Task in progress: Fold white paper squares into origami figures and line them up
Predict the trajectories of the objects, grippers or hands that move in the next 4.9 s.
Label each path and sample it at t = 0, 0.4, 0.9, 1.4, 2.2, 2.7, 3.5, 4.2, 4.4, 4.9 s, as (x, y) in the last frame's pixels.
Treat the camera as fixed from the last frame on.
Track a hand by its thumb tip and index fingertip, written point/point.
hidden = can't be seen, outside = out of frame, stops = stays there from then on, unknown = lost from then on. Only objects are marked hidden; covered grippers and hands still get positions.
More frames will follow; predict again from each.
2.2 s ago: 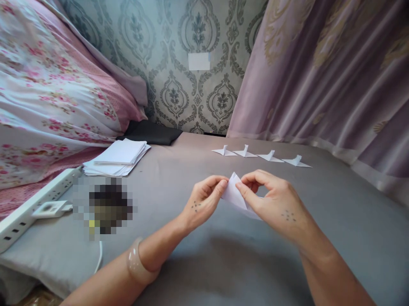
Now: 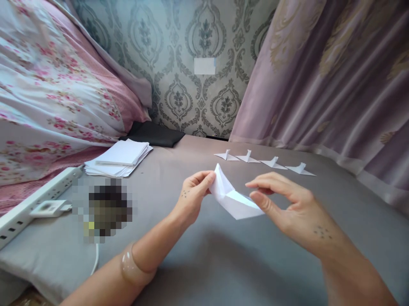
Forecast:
white folded origami paper: (231, 198) (224, 194) (233, 207) (235, 196) (227, 188) (223, 181) (229, 180) (230, 179) (230, 181) (227, 185)
left hand: (216, 174)/(219, 178) (220, 177)/(222, 180) (233, 192)/(234, 193) (236, 197)/(229, 191) (222, 180)/(217, 181) (212, 173)/(210, 174) (226, 190)/(226, 186) (227, 191)/(228, 184) (228, 190)/(230, 185) (224, 187)/(225, 178)
right hand: (249, 194)/(245, 187) (240, 206)/(234, 209) (237, 201)/(238, 188) (237, 190)/(240, 188) (257, 180)/(253, 173) (241, 187)/(241, 185) (232, 191)/(231, 188) (234, 187)/(231, 185) stops

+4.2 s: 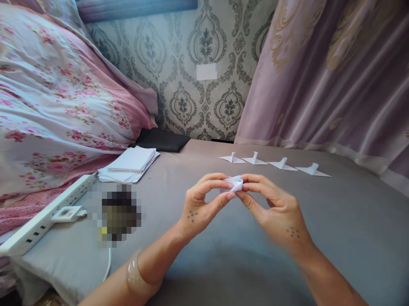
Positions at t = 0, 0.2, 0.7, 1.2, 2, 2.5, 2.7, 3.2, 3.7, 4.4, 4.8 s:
white folded origami paper: (235, 184) (235, 186) (232, 190) (234, 192) (232, 203) (231, 201) (230, 199) (231, 194) (221, 190) (223, 188) (229, 187)
left hand: (233, 196)/(233, 189) (234, 196)/(235, 190) (229, 192)/(229, 183) (232, 195)/(233, 192) (233, 195)/(231, 194) (231, 194)/(233, 193) (232, 195)/(234, 193) (231, 190)/(230, 188) (218, 180)/(216, 178) (215, 173)/(219, 174) (229, 186)/(225, 179)
right hand: (240, 192)/(236, 191) (239, 192)/(235, 190) (240, 194)/(236, 193) (239, 196)/(236, 195) (235, 196)/(231, 192) (236, 195)/(235, 193) (237, 195)/(236, 190) (236, 192)/(238, 192) (230, 197)/(227, 195) (230, 192)/(227, 188) (235, 189)/(233, 189)

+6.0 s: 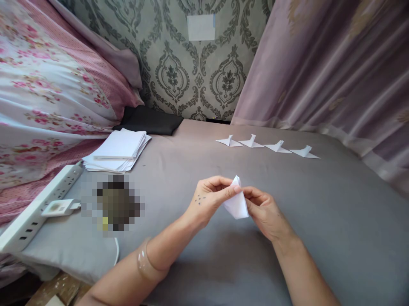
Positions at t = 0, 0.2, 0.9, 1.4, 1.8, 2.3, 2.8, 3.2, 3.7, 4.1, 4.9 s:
white folded origami paper: (236, 201) (236, 201) (236, 200) (239, 196) (242, 195) (243, 196) (246, 197) (244, 198) (252, 192) (255, 191) (247, 197)
left hand: (242, 188)/(238, 189) (239, 184)/(237, 190) (245, 190)/(237, 193) (245, 199)/(241, 191) (243, 194)/(242, 192) (243, 197)/(244, 197) (245, 201)/(247, 199) (244, 198)/(244, 196) (249, 204)/(247, 199) (247, 203)/(245, 199) (243, 198)/(241, 198)
right hand: (240, 199)/(234, 194) (241, 199)/(234, 195) (238, 198)/(238, 194) (243, 199)/(243, 196) (244, 199)/(245, 196) (245, 201)/(244, 196) (249, 201)/(247, 197) (248, 195)/(247, 195) (270, 188)/(266, 190) (273, 187)/(271, 185) (258, 182)/(253, 180)

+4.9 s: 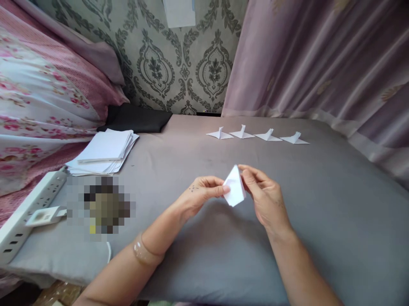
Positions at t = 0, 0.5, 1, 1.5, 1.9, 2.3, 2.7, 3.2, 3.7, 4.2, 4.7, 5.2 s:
white folded origami paper: (234, 188) (229, 174) (222, 183) (228, 176) (230, 181) (229, 182) (226, 181) (225, 181) (225, 181) (224, 200) (226, 194) (227, 185)
left hand: (230, 189)/(229, 189) (227, 180)/(225, 176) (227, 179)/(225, 179) (229, 182)/(222, 181) (234, 192)/(228, 193) (235, 191)/(236, 192) (224, 185)/(222, 170) (223, 188)/(225, 187) (224, 186)/(223, 186) (226, 184)/(223, 185) (223, 180)/(222, 181) (224, 186)/(223, 184)
right hand: (244, 171)/(241, 170) (237, 181)/(237, 182) (230, 182)/(233, 181) (235, 179)/(235, 177) (236, 183)/(235, 177) (236, 186)/(233, 186) (236, 185)/(227, 183) (233, 185)/(225, 183) (229, 187)/(224, 182) (226, 184)/(225, 188) (225, 185)/(223, 185) (229, 185)/(231, 187)

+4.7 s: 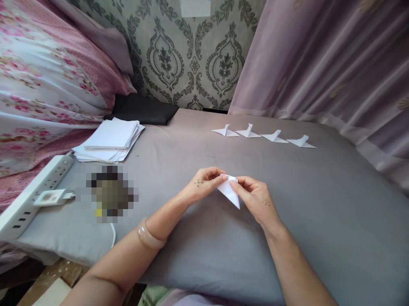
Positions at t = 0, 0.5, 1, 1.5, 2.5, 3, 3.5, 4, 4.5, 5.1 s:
white folded origami paper: (230, 190) (232, 182) (228, 167) (231, 174) (237, 188) (239, 196) (228, 176) (224, 176) (233, 176) (234, 176)
left hand: (229, 176)/(227, 177) (229, 183)/(228, 181) (229, 176)/(223, 176) (233, 179)/(228, 181) (239, 191)/(233, 194) (241, 200)/(233, 202) (233, 182)/(228, 186) (225, 174)/(222, 187) (229, 177)/(227, 174) (230, 174)/(230, 174)
right hand: (230, 182)/(228, 182) (234, 182)/(236, 184) (230, 179)/(229, 176) (233, 178)/(231, 177) (239, 176)/(236, 174) (241, 172)/(239, 182) (230, 182)/(228, 185) (226, 179)/(225, 178) (236, 181)/(237, 173) (240, 179)/(238, 177)

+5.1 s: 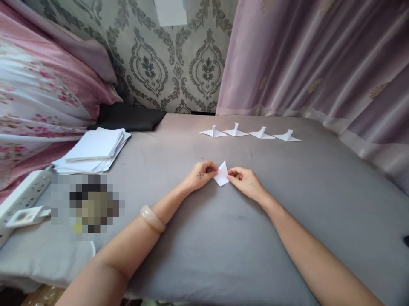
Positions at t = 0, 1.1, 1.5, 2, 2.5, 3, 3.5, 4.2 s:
white folded origami paper: (222, 175) (222, 176) (223, 173) (224, 169) (225, 171) (228, 173) (228, 174) (230, 179)
left hand: (217, 173)/(218, 173) (213, 179)/(217, 181) (211, 170)/(214, 167) (224, 172)/(217, 161) (226, 174)/(223, 171) (225, 178)/(228, 178) (223, 179)/(227, 179) (221, 180)/(229, 180)
right hand: (228, 177)/(226, 176) (232, 183)/(224, 181) (229, 175)/(227, 177) (230, 172)/(233, 169) (225, 180)/(230, 171) (233, 182)/(232, 174) (235, 183)/(234, 170) (236, 186)/(229, 172)

